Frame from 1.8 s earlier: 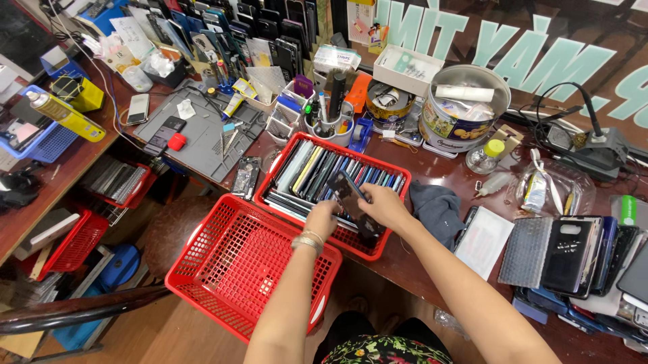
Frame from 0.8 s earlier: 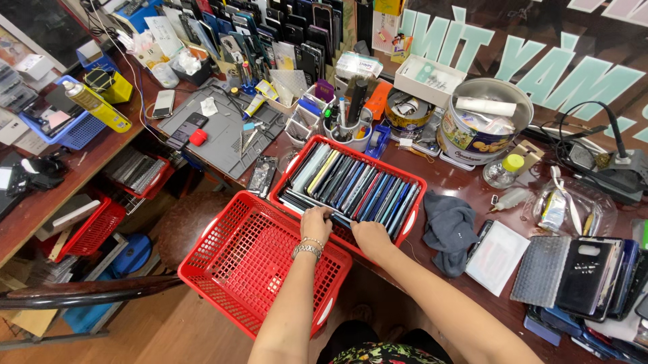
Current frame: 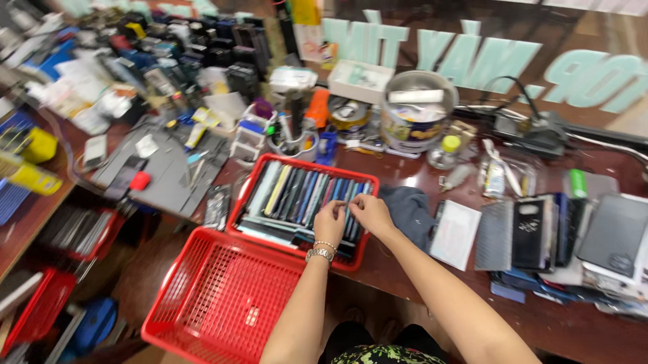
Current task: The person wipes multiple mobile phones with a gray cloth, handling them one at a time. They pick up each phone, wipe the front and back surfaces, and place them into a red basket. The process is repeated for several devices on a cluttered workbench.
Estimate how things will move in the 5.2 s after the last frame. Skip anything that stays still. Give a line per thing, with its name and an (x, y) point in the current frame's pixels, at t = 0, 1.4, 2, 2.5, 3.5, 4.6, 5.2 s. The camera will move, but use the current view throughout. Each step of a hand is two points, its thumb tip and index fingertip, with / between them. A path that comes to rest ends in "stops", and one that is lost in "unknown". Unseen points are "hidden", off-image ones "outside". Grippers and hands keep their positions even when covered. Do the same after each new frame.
phone screen in white sleeve: (455, 235) (449, 202) (390, 210) (316, 228) (307, 244) hidden hidden
bright blue phone: hidden (453, 237) (453, 237) (453, 237) (453, 237) (449, 231) (425, 203)
left hand: (341, 207)/(343, 205) (438, 202)/(441, 199) (364, 201)/(365, 196) (276, 219)/(283, 218) (300, 236)/(299, 236) (446, 230)/(437, 221) (413, 201)/(418, 194)
right hand: (353, 208)/(353, 208) (457, 214)/(461, 201) (403, 217)/(399, 208) (335, 236)/(335, 227) (325, 250)/(321, 247) (459, 234)/(469, 231) (447, 206)/(451, 194)

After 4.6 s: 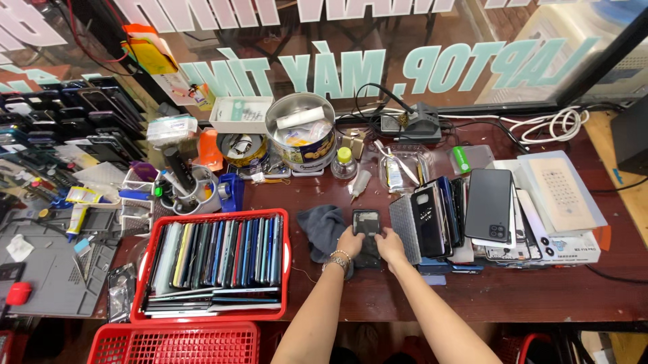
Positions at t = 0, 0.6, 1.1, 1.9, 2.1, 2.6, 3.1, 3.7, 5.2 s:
bright blue phone: (367, 235) (329, 221) (302, 232) (233, 293) (231, 291) (233, 300) (246, 298) stops
dark navy phone back with gray inside: hidden (361, 243) (361, 243) (361, 243) (361, 243) (361, 243) (361, 243) (368, 241) (316, 237)
left hand: (364, 234)/(356, 226) (318, 222)/(323, 213) (290, 234)/(289, 227) (224, 303)/(227, 299) (222, 303)/(224, 301) (215, 299)/(213, 295) (222, 286)/(220, 286) (356, 238)/(354, 230) (310, 235)/(314, 227)
right hand: (376, 234)/(385, 227) (348, 218)/(350, 204) (309, 237)/(305, 230) (242, 297)/(235, 285) (244, 292)/(237, 283) (243, 297)/(235, 294) (240, 290)/(240, 287) (378, 225)/(375, 227) (369, 244)/(369, 228)

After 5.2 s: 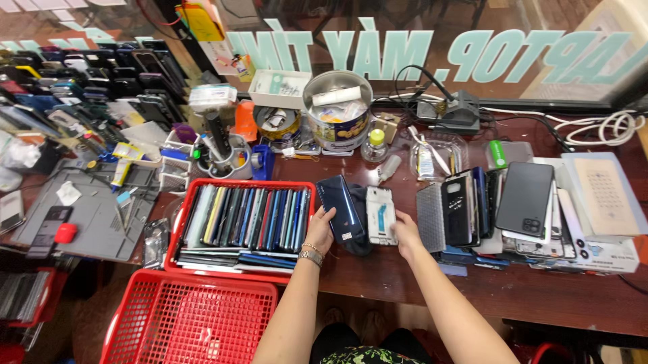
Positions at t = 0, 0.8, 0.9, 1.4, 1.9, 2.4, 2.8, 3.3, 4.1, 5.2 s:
dark navy phone back with gray inside: (340, 209) (288, 220) (273, 221) (241, 247) (281, 202) (295, 219) (293, 215) hidden hidden hidden
phone with white inner frame: (381, 215) (361, 228) (361, 228) (361, 228) (361, 228) (361, 228) (361, 228) (361, 228) (368, 219) (247, 205)
left hand: (334, 208)/(339, 201) (255, 214)/(246, 208) (242, 226)/(243, 225) (253, 263)/(257, 256) (271, 242)/(267, 237) (297, 234)/(287, 225) (298, 231)/(290, 228) (294, 228)/(289, 228) (355, 227)/(353, 219) (249, 235)/(241, 227)
right hand: (390, 226)/(391, 211) (306, 218)/(304, 212) (297, 223)/(294, 216) (271, 248)/(269, 239) (296, 210)/(303, 202) (299, 232)/(309, 222) (297, 229)/(310, 219) (300, 229)/(306, 216) (361, 243)/(378, 214) (279, 208)/(278, 200)

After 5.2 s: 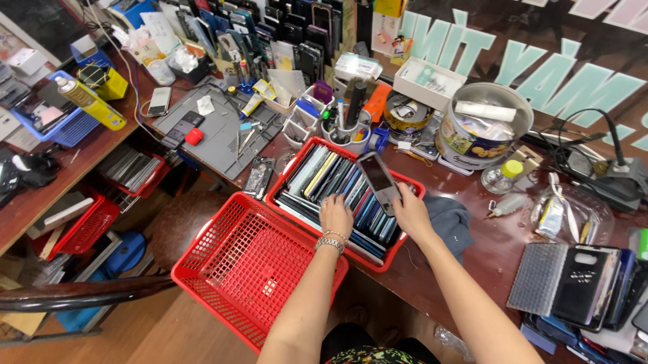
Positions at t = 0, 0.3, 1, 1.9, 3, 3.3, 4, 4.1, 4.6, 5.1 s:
phone with white inner frame: (380, 183) (340, 192) (369, 153) (327, 176) (357, 217) (357, 221) (355, 218) (352, 222) (347, 234) (337, 227)
left hand: (346, 208)/(342, 197) (328, 217)/(325, 205) (363, 198)/(361, 177) (304, 187)/(296, 172) (345, 233)/(351, 226) (343, 239)/(351, 230) (332, 236)/(336, 232) (336, 240)/(339, 237) (330, 246)/(335, 236) (325, 243)/(324, 231)
right hand: (394, 199)/(395, 190) (359, 202)/(354, 190) (388, 164)/(380, 155) (345, 183)/(341, 174) (372, 231)/(377, 220) (375, 235)/(377, 223) (369, 229)/(376, 221) (366, 233)/(373, 225) (366, 244)/(368, 234) (362, 242)/(356, 231)

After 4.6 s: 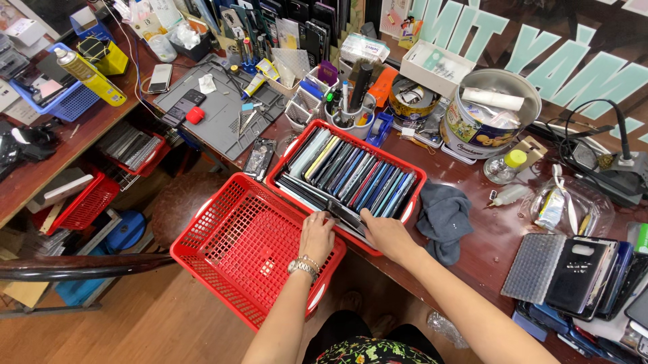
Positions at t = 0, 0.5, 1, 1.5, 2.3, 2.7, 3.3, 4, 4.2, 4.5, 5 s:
left hand: (330, 231)/(335, 222) (324, 228)/(324, 216) (322, 213)/(325, 203) (334, 218)/(338, 203) (340, 216)/(340, 192) (342, 214)/(339, 190) (345, 215)/(341, 192) (334, 214)/(329, 193) (340, 212)/(333, 188) (341, 212)/(335, 191) (349, 225)/(346, 201)
right hand: (366, 230)/(368, 220) (362, 228)/(356, 217) (362, 230)/(359, 221) (364, 236)/(360, 224) (346, 243)/(349, 213) (363, 237)/(366, 230) (362, 236)/(366, 229) (362, 238)/(365, 232) (367, 238)/(371, 232) (367, 239)/(370, 233) (356, 254)/(360, 218)

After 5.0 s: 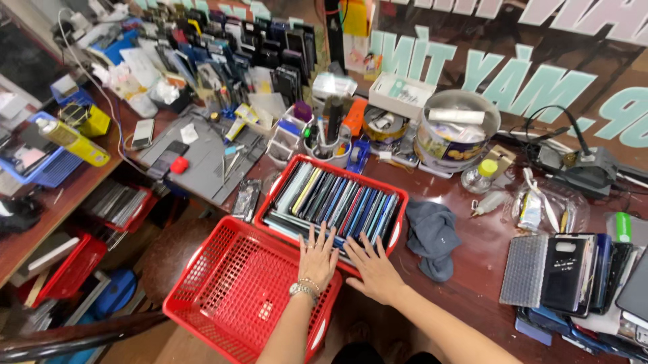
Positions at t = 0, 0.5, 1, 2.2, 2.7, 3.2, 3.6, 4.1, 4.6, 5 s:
gray cloth: (432, 237) (432, 237) (432, 237) (432, 237) (442, 244) (605, 256) (603, 279) (501, 233) (474, 213) (496, 270)
black phone with bubble wrap: (523, 270) (523, 270) (523, 270) (523, 270) (523, 270) (528, 266) (511, 241) (476, 239) (449, 242) (449, 229)
left hand: (337, 248)/(332, 224) (345, 227)/(344, 217) (340, 242)/(335, 243) (423, 233)/(423, 230) (445, 249)/(438, 226) (528, 259)/(510, 248) (506, 256)/(500, 241) (476, 229)/(481, 225) (446, 231)/(452, 224) (435, 220)/(443, 221)
right hand: (347, 276)/(346, 239) (379, 234)/(378, 229) (366, 263)/(366, 259) (438, 238)/(441, 231) (464, 264)/(476, 254) (585, 259)/(610, 256) (607, 285)/(609, 277) (490, 251)/(513, 238) (463, 230)/(486, 213) (467, 236)/(475, 229)

